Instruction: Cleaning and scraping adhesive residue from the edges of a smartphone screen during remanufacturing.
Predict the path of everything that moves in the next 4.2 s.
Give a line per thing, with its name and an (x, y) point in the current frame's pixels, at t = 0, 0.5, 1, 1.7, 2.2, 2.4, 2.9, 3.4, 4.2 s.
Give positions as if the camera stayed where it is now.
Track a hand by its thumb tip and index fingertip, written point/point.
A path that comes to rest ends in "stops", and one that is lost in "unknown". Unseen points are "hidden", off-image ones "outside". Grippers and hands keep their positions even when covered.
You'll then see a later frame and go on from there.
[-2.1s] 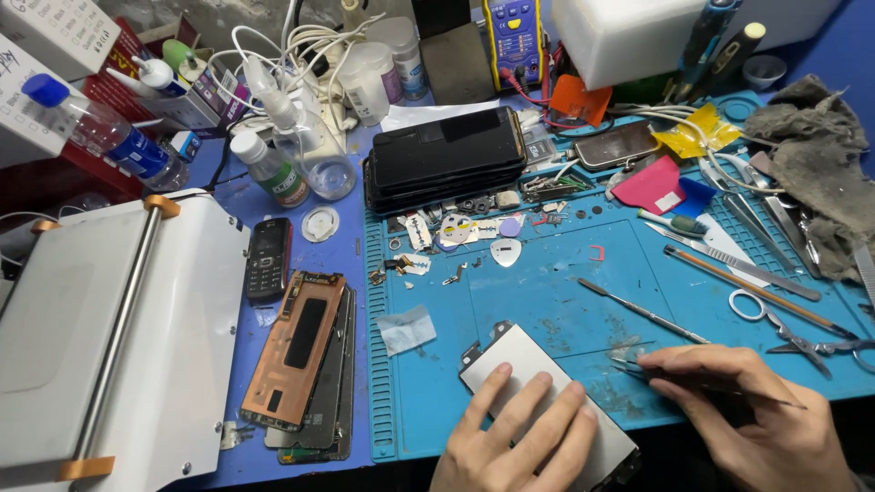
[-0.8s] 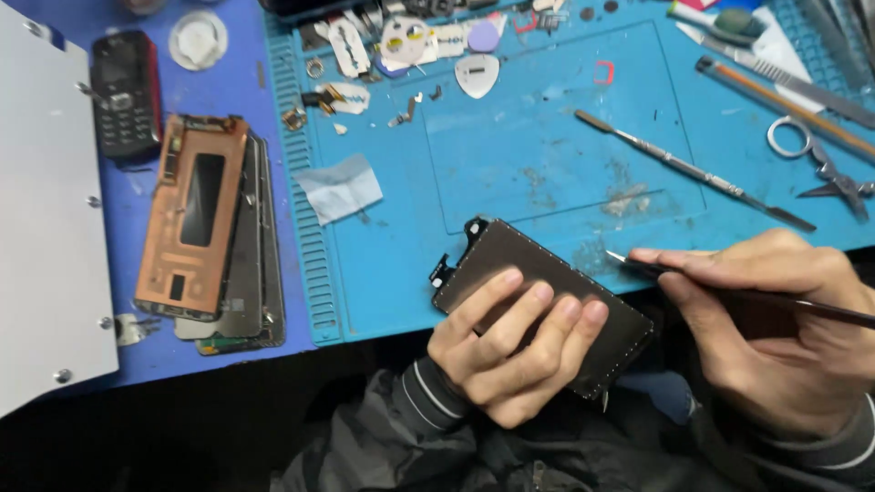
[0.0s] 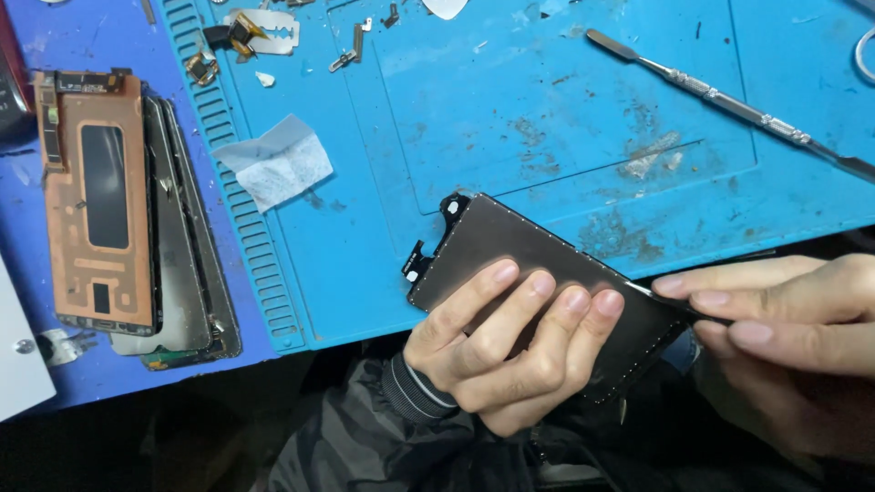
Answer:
black ESD tweezers: (711, 314) (705, 310) (702, 311) (684, 303) (689, 312) (663, 306) (643, 296) (698, 309) (713, 322)
left hand: (598, 287)/(613, 298) (595, 290)/(611, 302) (592, 292)/(609, 308) (594, 298)/(609, 312) (597, 298)/(611, 314) (594, 298)/(609, 313) (596, 297)/(609, 311) (592, 297)/(608, 311) (593, 299)/(606, 318)
right hand: (727, 332)/(753, 330) (706, 324)/(720, 334) (701, 326)/(721, 334) (678, 318)/(704, 334) (727, 335)/(677, 301) (721, 354)/(675, 315) (703, 347)/(661, 315) (683, 316)/(684, 324) (697, 328)/(668, 335)

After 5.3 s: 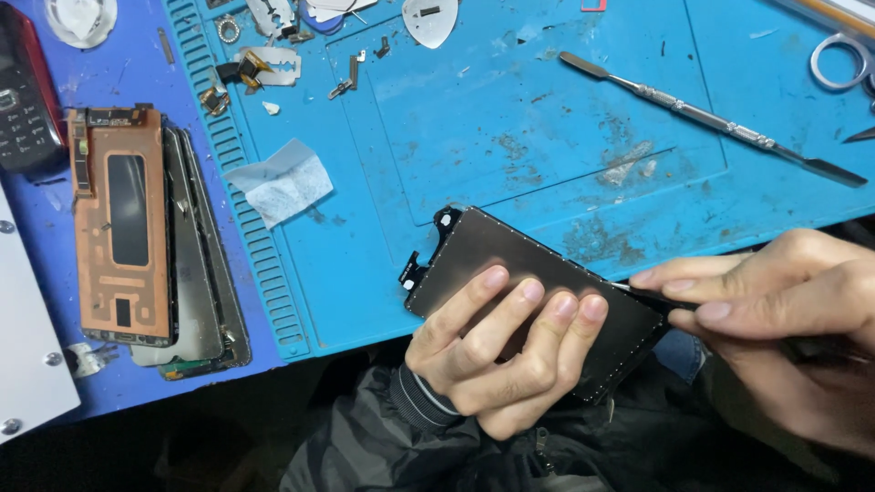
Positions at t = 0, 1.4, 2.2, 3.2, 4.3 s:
black ESD tweezers: (697, 309) (680, 299) (688, 303) (672, 303) (726, 297)
right hand: (687, 320)/(697, 323) (679, 317)/(688, 324) (703, 328)/(683, 326) (687, 330)/(692, 325) (656, 293)/(705, 264)

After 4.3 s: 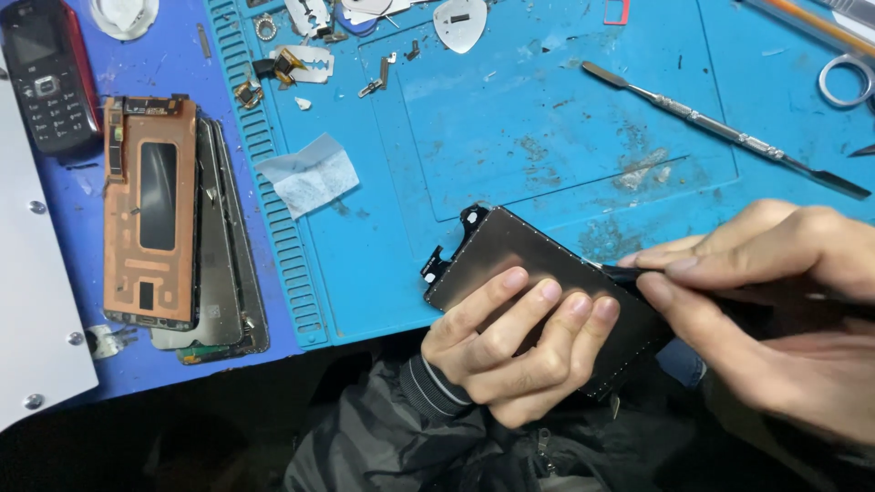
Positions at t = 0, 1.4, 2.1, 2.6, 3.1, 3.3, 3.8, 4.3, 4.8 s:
black smartphone screen panel: (550, 302) (560, 303) (561, 309) (558, 302) (559, 296) (556, 295) (556, 294) (545, 255) (546, 263)
black ESD tweezers: (731, 292) (808, 219) outside (790, 225) (738, 294) (731, 295) (725, 266) (655, 260) (669, 268)
left hand: (597, 291)/(610, 308) (615, 304)/(622, 323) (618, 302)/(627, 325) (608, 287)/(626, 307) (611, 287)/(625, 302) (609, 284)/(618, 302) (599, 282)/(618, 299) (566, 260)/(587, 274) (583, 278)/(587, 283)
right hand: (663, 290)/(712, 260) (713, 198)/(761, 235) outside/(867, 112) (716, 238)/(746, 209) (658, 280)/(679, 270) (659, 283)/(683, 280) (618, 263)/(641, 248) (626, 283)/(634, 272) (640, 278)/(647, 278)

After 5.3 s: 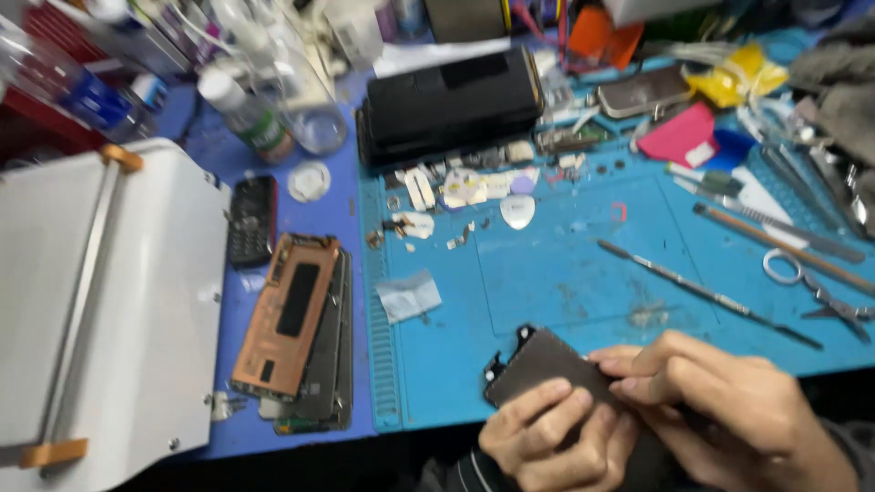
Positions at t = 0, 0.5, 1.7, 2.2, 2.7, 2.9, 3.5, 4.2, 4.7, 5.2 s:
black smartphone screen panel: (576, 406) (582, 426) (587, 427) (589, 427) (576, 410) (579, 409) (593, 420) (586, 432) stops
black ESD tweezers: (684, 413) (687, 415) (703, 377) (678, 344) (676, 392) (682, 423) (759, 356) (732, 412) (745, 459) (722, 466)
left hand: (625, 406)/(620, 424) (624, 420)/(632, 434) (626, 422)/(631, 438) (637, 424)/(641, 437) (617, 421)/(638, 430) (624, 428)/(622, 428) (638, 429)/(646, 444) (624, 424)/(637, 439) stops
right hand: (642, 411)/(640, 404) (633, 424)/(636, 408) (625, 385)/(649, 386) (614, 367)/(622, 370) (625, 398)/(629, 396) (627, 438)/(639, 414) (685, 357)/(690, 332) (661, 421)/(668, 401) (689, 439)/(661, 418) (681, 434)/(635, 415)

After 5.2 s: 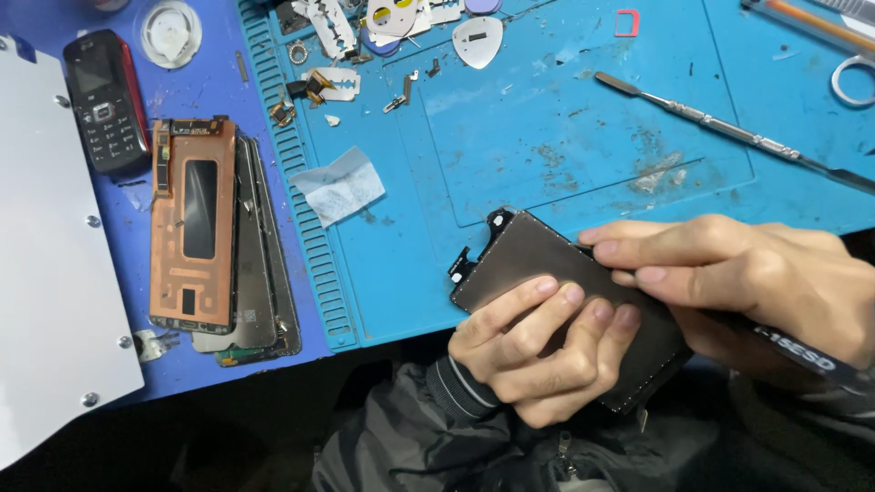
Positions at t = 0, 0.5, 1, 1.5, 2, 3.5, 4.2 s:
black smartphone screen panel: (570, 310) (568, 313) (569, 312) (567, 316) (561, 315) (568, 305) (560, 339)
black ESD tweezers: (725, 320) (710, 323) (724, 330) (732, 336) (692, 296) (725, 135) (720, 276)
left hand: (621, 300)/(626, 318) (615, 305)/(633, 319) (616, 307)/(620, 324) (617, 308)/(622, 326) (612, 309)/(624, 324) (631, 317)/(643, 336) (612, 313)/(641, 333)
right hand: (680, 289)/(626, 271) (679, 315)/(646, 292) (665, 335)/(654, 311) (670, 303)/(630, 292) (661, 262)/(619, 250) (693, 171)/(691, 21) (657, 319)/(636, 205)

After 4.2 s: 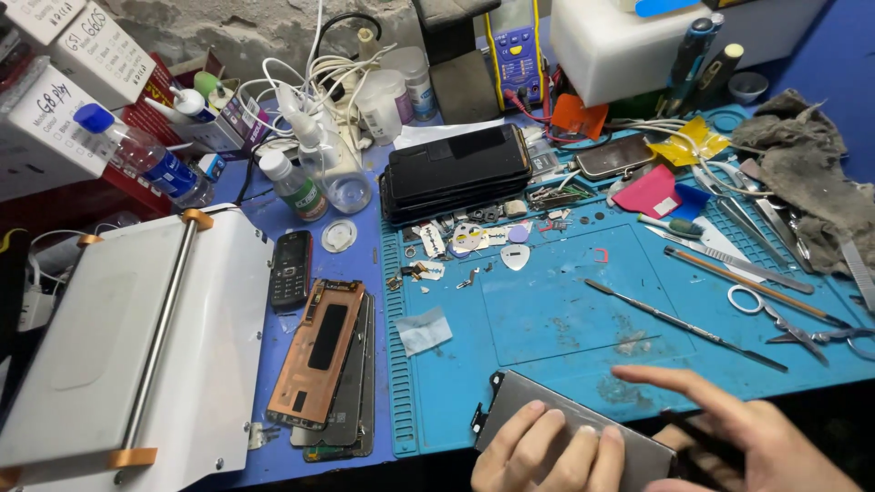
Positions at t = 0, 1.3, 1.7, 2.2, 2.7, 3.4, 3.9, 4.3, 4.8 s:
black smartphone screen panel: (574, 444) (592, 390) (595, 426) (587, 432) (571, 440) stops
black ESD tweezers: (694, 435) (712, 373) (715, 344) (759, 367) (754, 416) (741, 414) (750, 416) (762, 421) (759, 427)
left hand: (608, 432)/(622, 432) (461, 468)/(451, 408) (619, 448)/(631, 440) (613, 455)/(623, 455) (640, 448)/(646, 432) (637, 444)/(647, 431) stops
right hand: (661, 476)/(624, 377) (674, 401)/(651, 380) (712, 355)/(696, 352) (726, 378)/(725, 349) (726, 411)/(733, 390) (740, 424)/(746, 398) (732, 397)/(726, 398) (744, 407)/(746, 411) (728, 424)/(787, 469)

